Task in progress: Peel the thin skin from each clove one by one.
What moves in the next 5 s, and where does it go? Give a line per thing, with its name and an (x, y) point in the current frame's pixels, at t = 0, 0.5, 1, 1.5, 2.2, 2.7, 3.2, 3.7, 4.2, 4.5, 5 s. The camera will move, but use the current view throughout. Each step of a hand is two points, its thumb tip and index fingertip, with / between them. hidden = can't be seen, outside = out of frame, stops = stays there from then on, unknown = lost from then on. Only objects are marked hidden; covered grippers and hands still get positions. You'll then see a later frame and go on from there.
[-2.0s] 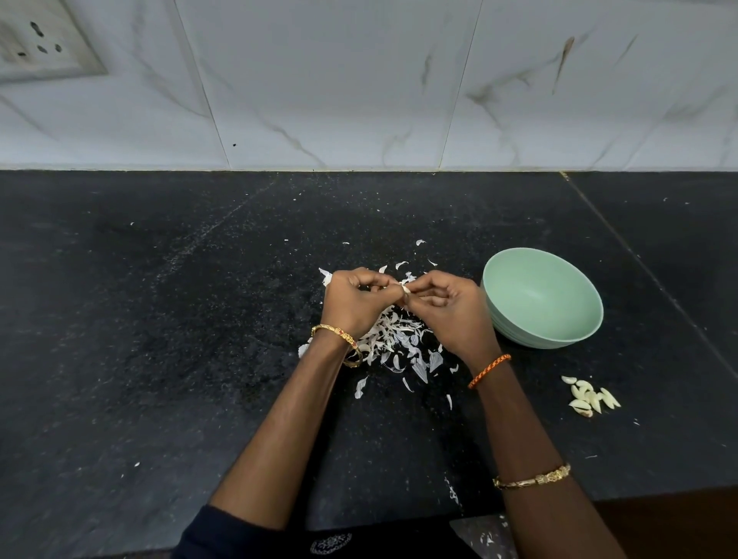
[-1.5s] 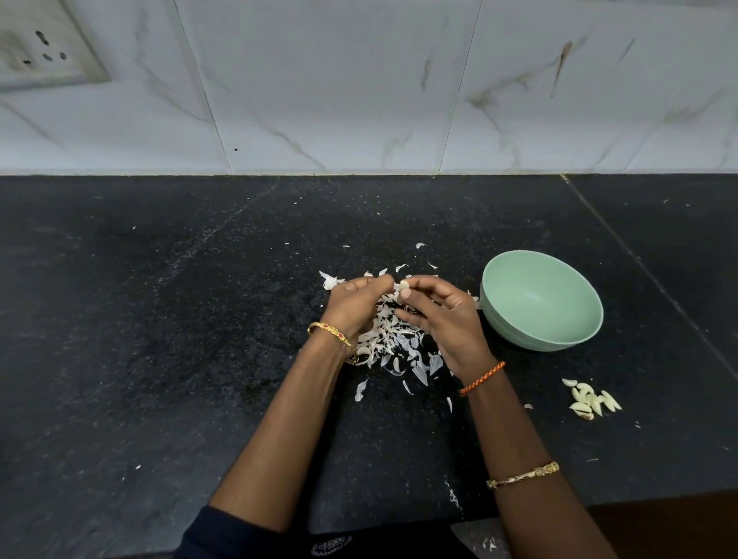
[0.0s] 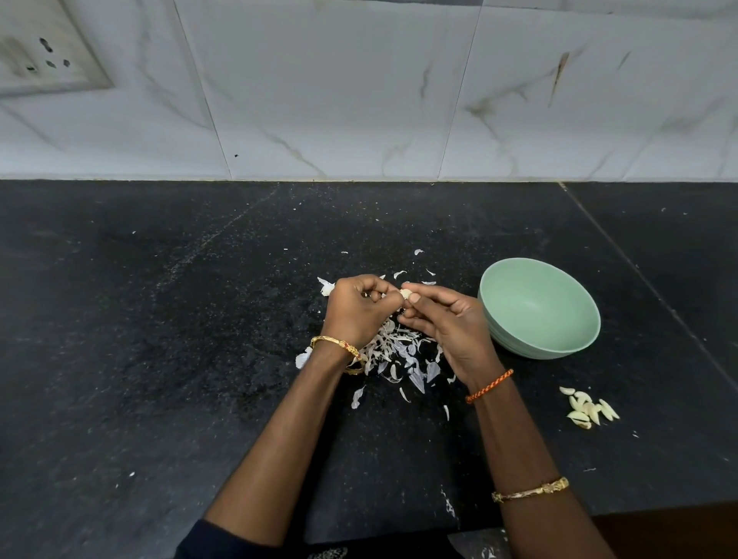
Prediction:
garlic clove: (406, 295) (406, 292) (408, 295) (404, 303) (407, 306) (410, 298) (418, 284) (415, 289) stops
left hand: (400, 293)/(401, 300) (391, 291)/(391, 303) (405, 294)/(401, 293) (400, 302)/(394, 301) (402, 308)/(405, 306) (406, 299)/(406, 298) (407, 300)/(404, 304) (413, 292)/(416, 279) (413, 297)/(409, 294) (406, 301)/(406, 296) (408, 297)/(390, 294)
right hand: (409, 298)/(404, 286) (404, 301)/(400, 287) (411, 303)/(407, 288) (406, 306)/(404, 293) (409, 311)/(409, 301) (413, 305)/(413, 295) (424, 291)/(421, 280) (419, 296)/(416, 286) (419, 303)/(411, 294) stops

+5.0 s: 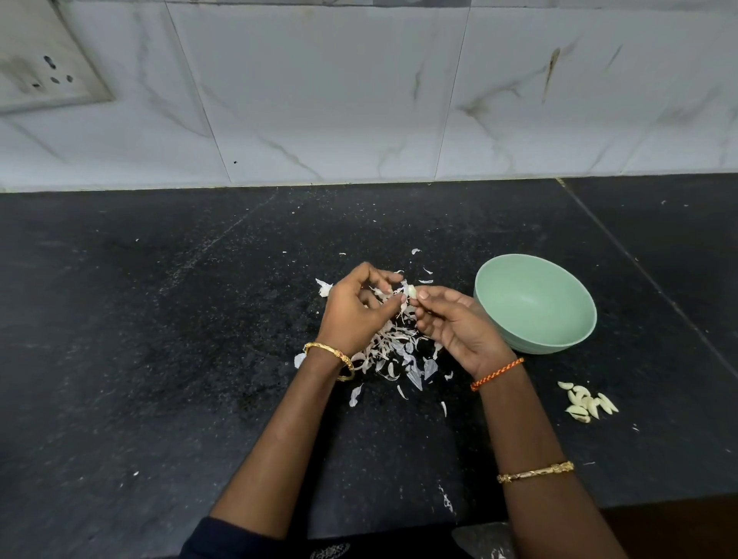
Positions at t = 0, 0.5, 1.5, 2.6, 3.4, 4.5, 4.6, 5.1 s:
garlic clove: (412, 292) (409, 300) (405, 287) (390, 283) (390, 290) (387, 282) (386, 281) (384, 288)
left hand: (403, 295)/(385, 292) (404, 296)/(390, 267) (399, 285)/(399, 285) (386, 274)/(385, 280) (391, 280)/(388, 283) (379, 279)/(388, 277) (380, 284)/(384, 275) (381, 288)/(376, 271)
right hand: (415, 297)/(410, 291) (412, 302)/(408, 298) (406, 289)/(403, 291) (393, 289)/(391, 286) (390, 288)/(390, 300) (404, 287)/(393, 291) (419, 289)/(404, 294) (388, 288)/(390, 285)

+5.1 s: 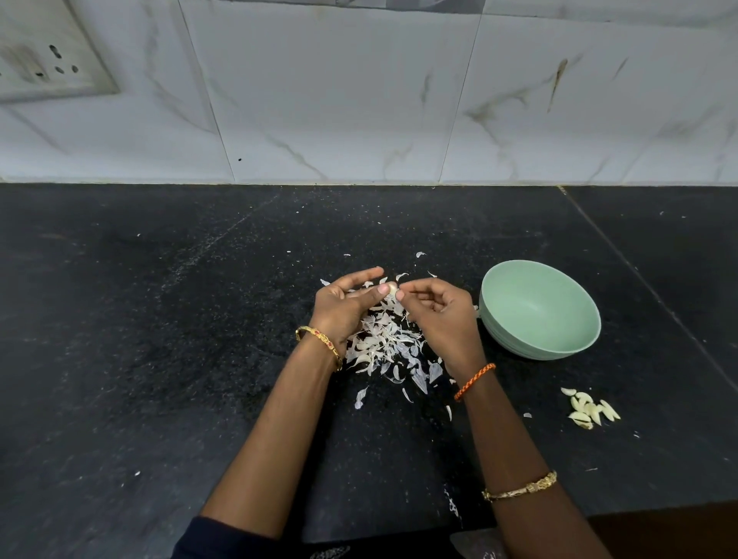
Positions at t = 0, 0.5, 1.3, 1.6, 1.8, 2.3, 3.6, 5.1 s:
garlic clove: (392, 290) (403, 299) (403, 293) (410, 287) (415, 283) (414, 287) stops
left hand: (389, 291)/(383, 274) (399, 297)/(391, 267) (401, 292)/(386, 252) (408, 283)/(394, 254) (409, 279)/(392, 259) (408, 290)/(395, 238) (403, 290)/(398, 251) (405, 297)/(399, 299)
right hand: (397, 291)/(398, 288) (412, 282)/(410, 281) (400, 302)/(404, 294) (412, 295)/(414, 284) (415, 293)/(419, 280) (417, 298)/(418, 287) (416, 298)/(418, 289) (411, 293)/(410, 283)

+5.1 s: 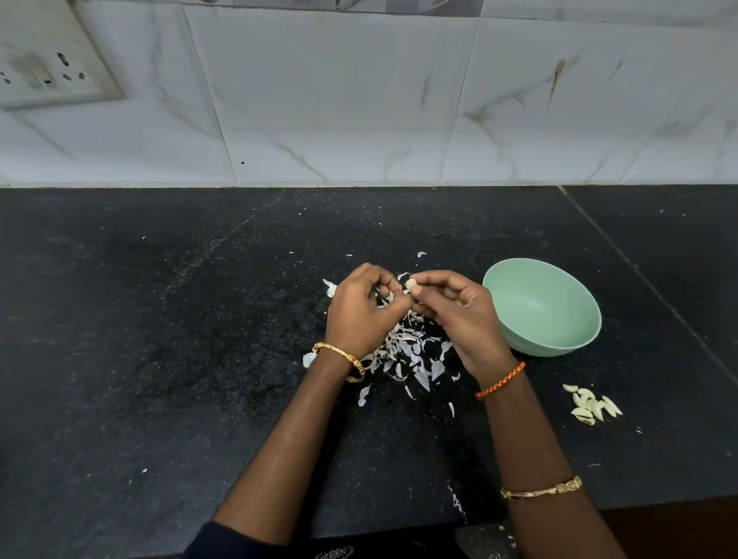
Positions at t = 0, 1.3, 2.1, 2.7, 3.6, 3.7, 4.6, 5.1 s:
garlic clove: (412, 286) (412, 301) (451, 361) (463, 378) (436, 332) (437, 327) (440, 320) (599, 383)
left hand: (406, 294)/(400, 296) (406, 300)/(407, 298) (441, 365)/(445, 362) (455, 377)/(467, 375) (427, 332)/(434, 332) (418, 327)/(427, 330) (405, 307)/(407, 326) (550, 375)/(552, 370)
right hand: (413, 291)/(411, 280) (423, 305)/(419, 294) (457, 371)/(455, 355) (467, 389)/(465, 374) (435, 337)/(435, 327) (437, 333)/(437, 322) (443, 324)/(434, 312) (603, 375)/(601, 377)

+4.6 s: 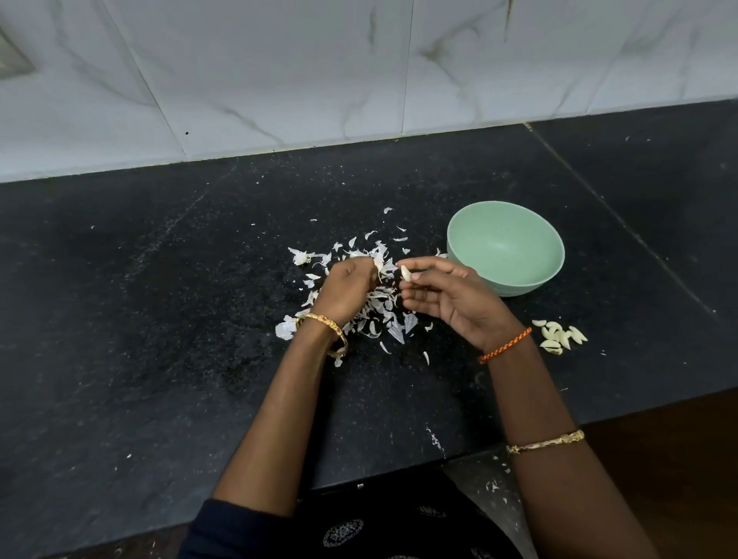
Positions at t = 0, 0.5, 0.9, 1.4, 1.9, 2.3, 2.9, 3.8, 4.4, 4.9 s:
garlic clove: (406, 273) (565, 314) (578, 337) hidden hidden hidden hidden hidden hidden hidden
garlic clove: hidden hidden hidden hidden hidden hidden hidden hidden (338, 279) (350, 217)
left hand: (371, 264)/(374, 283) (518, 314)/(521, 308) (557, 359)/(540, 320) (551, 335)/(540, 315) (518, 295)/(511, 322) (351, 229)/(349, 242) (297, 232)/(307, 246) (283, 233)/(303, 245) (301, 236)/(316, 250) (344, 226)/(348, 225)
right hand: (409, 277)/(399, 266) (569, 307)/(566, 309) (591, 326)/(580, 325) (576, 321)/(567, 320) (613, 262)/(598, 258) (422, 206)/(415, 212) (320, 310)/(317, 297) (330, 272)/(327, 273) (331, 281)/(341, 284) (355, 219)/(353, 218)

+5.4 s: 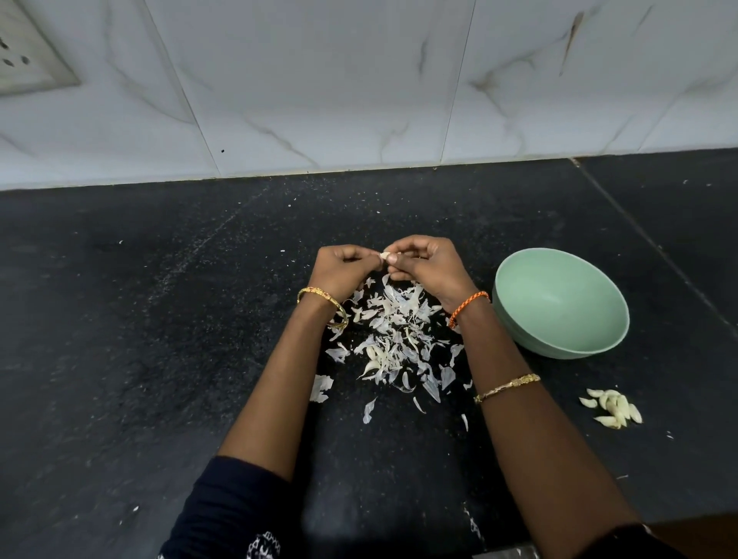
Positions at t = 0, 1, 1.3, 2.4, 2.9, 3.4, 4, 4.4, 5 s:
garlic clove: (385, 256) (393, 268) (390, 280) (431, 262) (419, 275) (413, 293) (408, 283) (412, 289) (418, 294)
left hand: (378, 260)/(381, 261) (388, 265)/(385, 274) (385, 276)/(374, 282) (397, 269)/(378, 279) (418, 272)/(412, 277) (410, 287)/(408, 293) (396, 281)/(387, 291) (406, 283)/(410, 281) (411, 292)/(412, 296)
right hand: (390, 261)/(386, 254) (396, 276)/(392, 265) (388, 286)/(388, 277) (426, 268)/(422, 256) (417, 286)/(415, 268) (415, 298)/(408, 285) (409, 294)/(404, 283) (415, 295)/(411, 287) (422, 296)/(420, 291)

